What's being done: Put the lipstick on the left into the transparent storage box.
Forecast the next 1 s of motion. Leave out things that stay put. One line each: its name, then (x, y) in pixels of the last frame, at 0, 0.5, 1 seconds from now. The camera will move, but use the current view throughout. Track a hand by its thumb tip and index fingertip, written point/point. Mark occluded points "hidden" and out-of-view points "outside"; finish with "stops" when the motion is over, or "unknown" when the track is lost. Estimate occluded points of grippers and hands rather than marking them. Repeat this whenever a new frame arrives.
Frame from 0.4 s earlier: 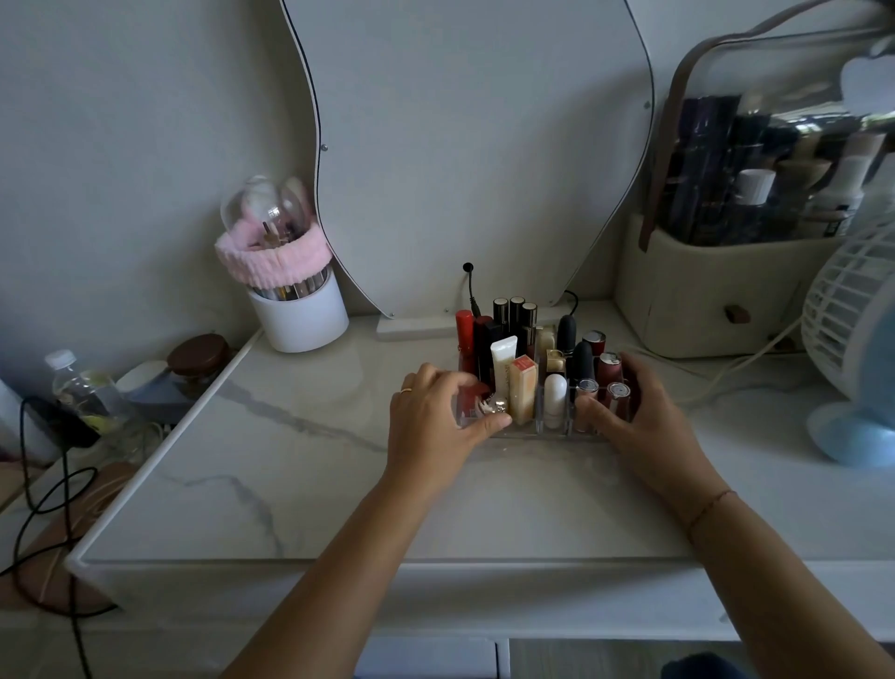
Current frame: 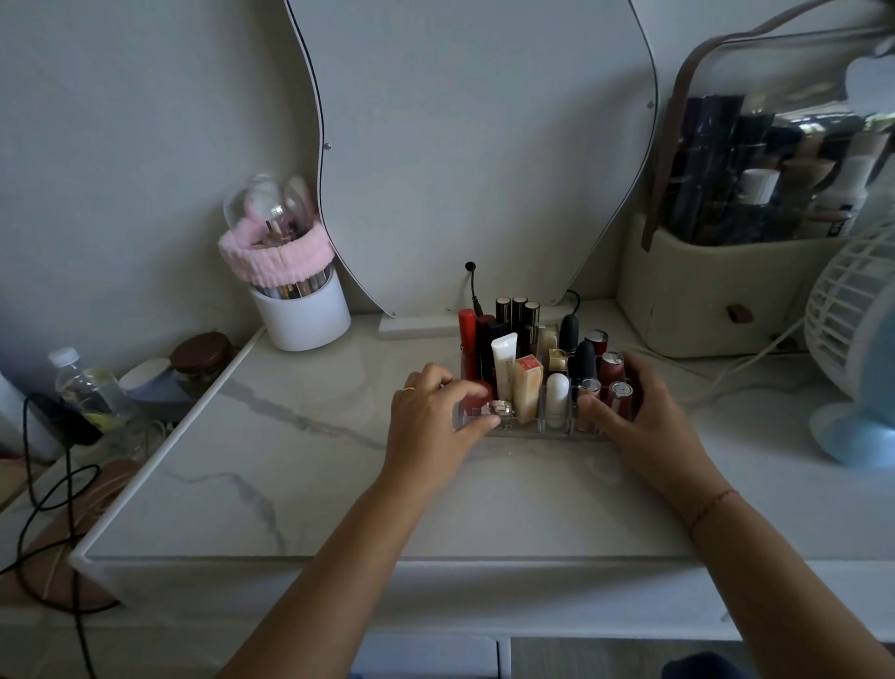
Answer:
left hand: (496, 416)/(483, 390) (513, 383)/(488, 361) (457, 401)/(438, 374)

